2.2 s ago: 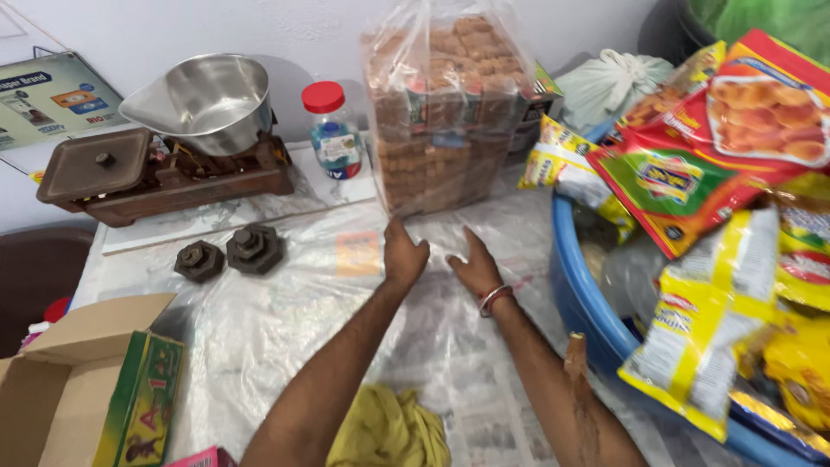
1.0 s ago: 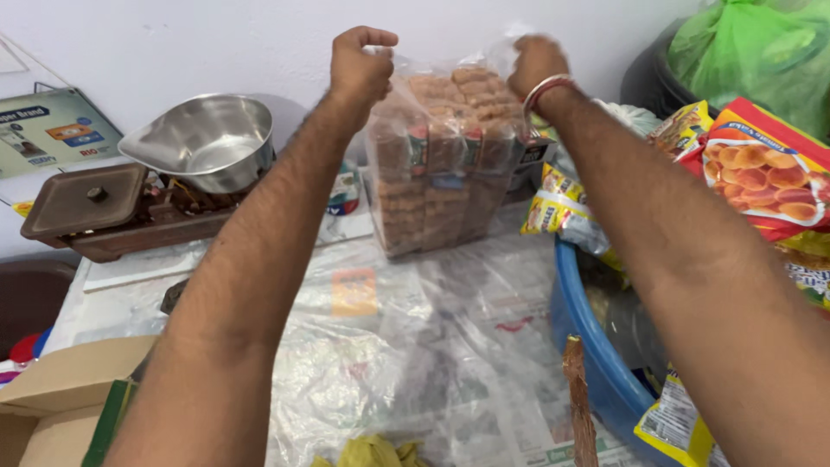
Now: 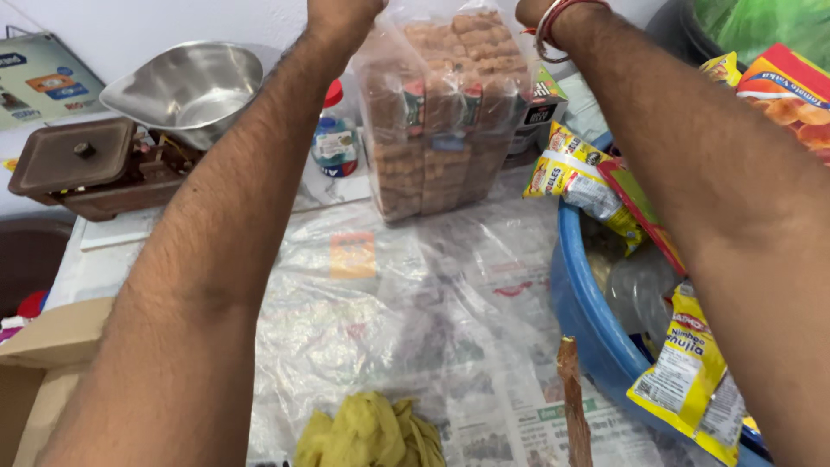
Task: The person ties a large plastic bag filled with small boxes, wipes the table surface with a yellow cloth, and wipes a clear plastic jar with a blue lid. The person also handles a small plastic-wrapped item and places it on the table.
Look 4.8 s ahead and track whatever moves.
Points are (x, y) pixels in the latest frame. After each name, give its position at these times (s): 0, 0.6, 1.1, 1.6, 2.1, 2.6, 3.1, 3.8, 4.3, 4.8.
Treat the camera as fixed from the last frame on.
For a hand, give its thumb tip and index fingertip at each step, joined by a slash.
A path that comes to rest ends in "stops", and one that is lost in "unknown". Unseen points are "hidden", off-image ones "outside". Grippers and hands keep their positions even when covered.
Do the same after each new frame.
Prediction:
large clear plastic bag of biscuit packs: (438, 119) (445, 125) (447, 114) (449, 111) (448, 106) (442, 108) (464, 130) stops
yellow cloth: (367, 435) (367, 435) (367, 435) (367, 435) (367, 435) (367, 435) (367, 435) (367, 435) (398, 444) (388, 395)
left hand: (376, 19)/(363, 4) (398, 172)/(379, 122) (402, 228)/(383, 207) (397, 205)/(381, 184) (408, 220)/(389, 196) (392, 202)/(371, 186) (422, 374)/(413, 331) outside outside outside
right hand: (528, 12)/(534, 21) (443, 106)/(428, 53) (416, 69)/(424, 34) (428, 48)/(430, 49) (392, 28)/(381, 18) (381, 99)/(390, 64) (421, 372)/(414, 347) outside outside outside/(389, 446)

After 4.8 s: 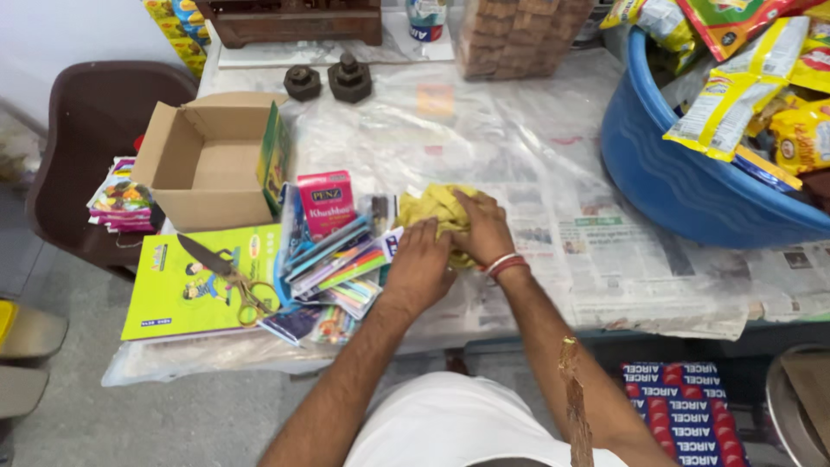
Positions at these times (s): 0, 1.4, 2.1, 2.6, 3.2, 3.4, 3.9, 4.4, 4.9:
large clear plastic bag of biscuit packs: (521, 19) (521, 19) (521, 19) outside outside outside outside (538, 53) (538, 53)
yellow cloth: (438, 218) (448, 141) (507, 222) (478, 179) (478, 187) (475, 183) (475, 183) (474, 167) (525, 261)
left hand: (449, 269)/(447, 233) (477, 249)/(464, 229) (504, 185)/(501, 167) outside outside outside outside outside (492, 263)/(484, 257)
right hand: (451, 233)/(459, 193) (464, 123)/(469, 113) (528, 179)/(524, 170) (502, 135)/(508, 126) (504, 133)/(511, 125) (503, 128)/(510, 121) (503, 129)/(510, 123) (493, 129)/(502, 119) (550, 247)/(542, 236)

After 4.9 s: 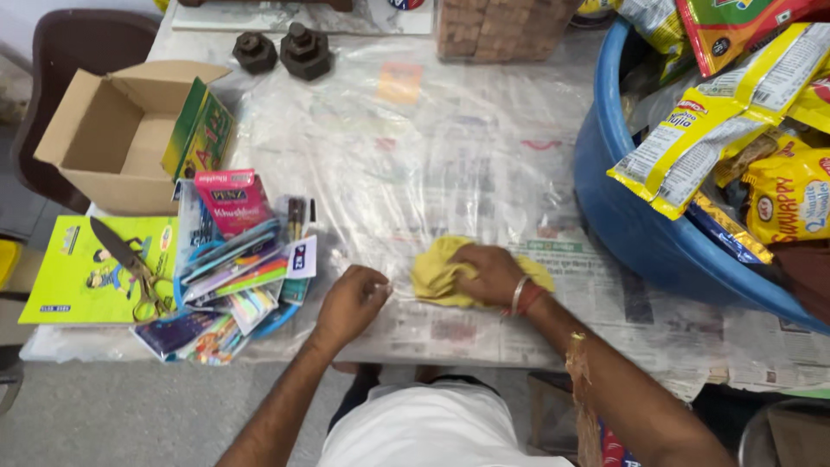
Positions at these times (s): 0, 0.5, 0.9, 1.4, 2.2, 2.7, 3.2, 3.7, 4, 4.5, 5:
yellow cloth: (464, 272) (405, 190) (378, 312) (394, 272) (339, 326) (311, 381) (315, 399) outside outside outside (44, 212)
left hand: (386, 289)/(381, 280) (368, 326)/(370, 318) (307, 384)/(308, 373) (350, 341)/(345, 318) (340, 348)/(332, 318) (295, 406)/(290, 365) (261, 444)/(295, 384) outside/(4, 443) outside outside (11, 221)/(38, 206)
right hand: (458, 276)/(454, 261) (409, 211)/(404, 184) (382, 328)/(356, 309) (403, 289)/(399, 271) (342, 341)/(349, 324) (324, 379)/(318, 360) (344, 398)/(340, 373) outside/(17, 463) outside outside (50, 237)/(31, 201)

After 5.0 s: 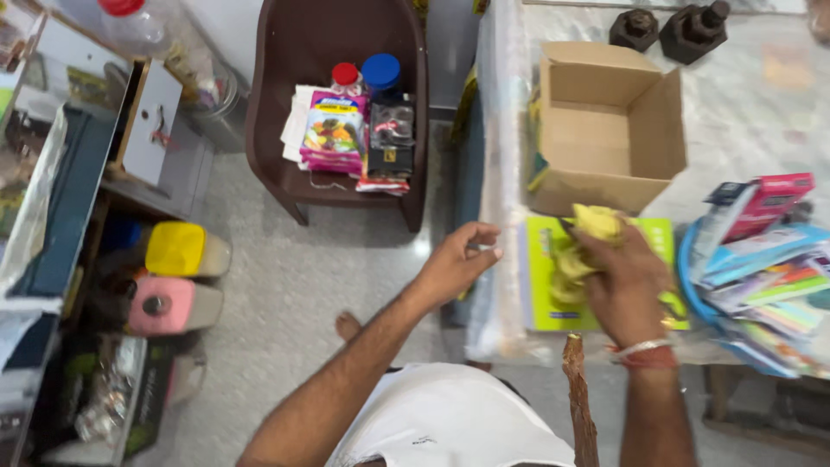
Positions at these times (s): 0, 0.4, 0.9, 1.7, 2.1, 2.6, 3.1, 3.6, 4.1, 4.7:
yellow cloth: (586, 249) (581, 222) (504, 204) stops
clear packet of small cups with red label: (392, 126) (392, 126) (392, 126) (392, 126) (392, 126) (401, 136) (404, 134) (384, 105) (375, 151) (455, 263)
left hand: (495, 254)/(492, 235) (383, 205)/(386, 196) (305, 169)/(307, 165) (277, 147)/(282, 146) (306, 159)/(312, 160) (326, 158)/(330, 162) (335, 129)/(340, 134) (321, 108)/(328, 116) (364, 136)/(383, 143) (448, 225)/(470, 236)
right hand: (592, 276)/(577, 237) (549, 245)/(558, 217) (323, 118)/(322, 97) (316, 145)/(315, 129) (361, 179)/(372, 167) (400, 154)/(399, 159) (413, 140)/(411, 150) (400, 115)/(399, 119) (405, 151)/(410, 158) (482, 322)/(502, 305)

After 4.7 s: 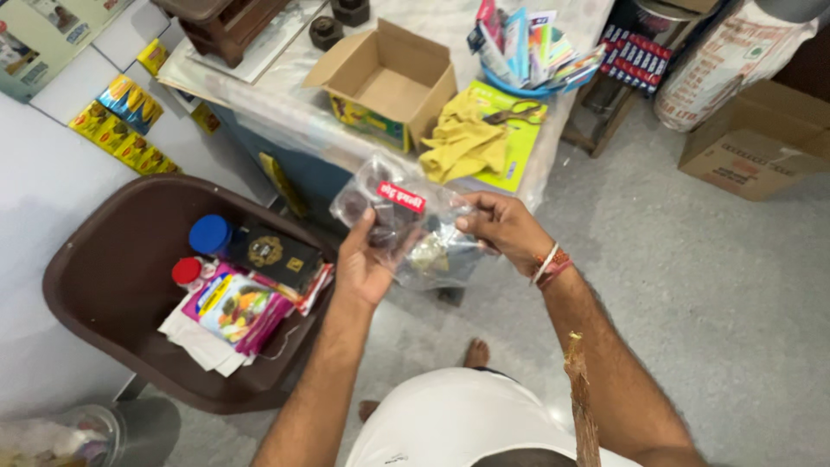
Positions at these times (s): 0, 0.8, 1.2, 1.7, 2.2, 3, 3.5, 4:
yellow cloth: (464, 140) (464, 140) (464, 140) (459, 133) (548, 24) (569, 5) stops
clear packet of small cups with red label: (405, 221) (428, 152) (426, 108) (394, 84) (398, 99) (461, 100) (482, 92) (491, 98)
left hand: (369, 214)/(385, 205) (404, 154)/(405, 150) (392, 106)/(395, 102) (367, 76)/(370, 72) (383, 94)/(382, 90) (449, 101)/(446, 98) (455, 99)/(455, 95) (454, 93)/(460, 89)
right hand: (461, 224)/(453, 207) (548, 130)/(544, 121) (525, 116)/(521, 118) (477, 137)/(484, 108) (575, 11)/(571, 5) (563, 79)/(548, 85) (557, 82)/(523, 77) (528, 104)/(506, 82)

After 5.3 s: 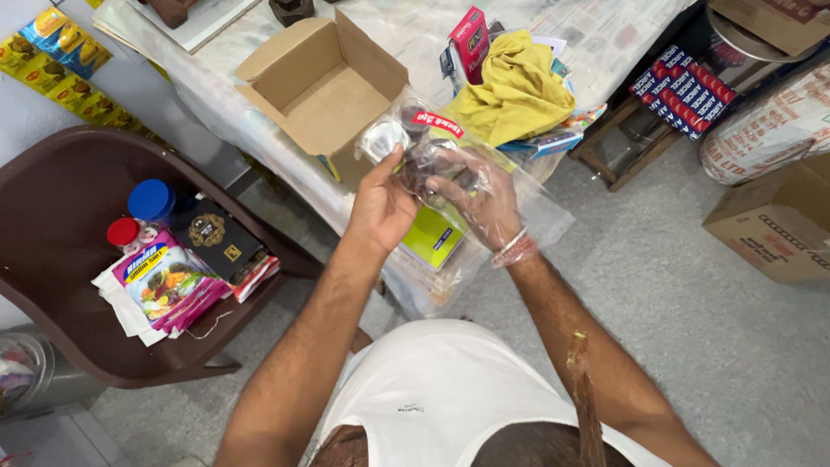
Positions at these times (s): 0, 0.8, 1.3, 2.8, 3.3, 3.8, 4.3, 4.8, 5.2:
clear packet of small cups with red label: (447, 162) (439, 161) (440, 160) (431, 161) (429, 154) (431, 158) (434, 165) (441, 171) (445, 170)
left hand: (395, 149)/(410, 144) (390, 140)/(402, 133) (391, 139)/(404, 141) (398, 151)/(405, 137) (393, 149)/(406, 132) (389, 149)/(404, 133) (397, 158)/(407, 143) (406, 162)/(412, 150) (408, 163)/(413, 151)
right hand: (428, 185)/(438, 155) (435, 187)/(432, 173) (426, 168)/(425, 128) (439, 213)/(432, 161) (448, 182)/(455, 166) (467, 181)/(459, 171) (454, 200)/(442, 156) (463, 177)/(469, 156) (458, 178)/(461, 167)

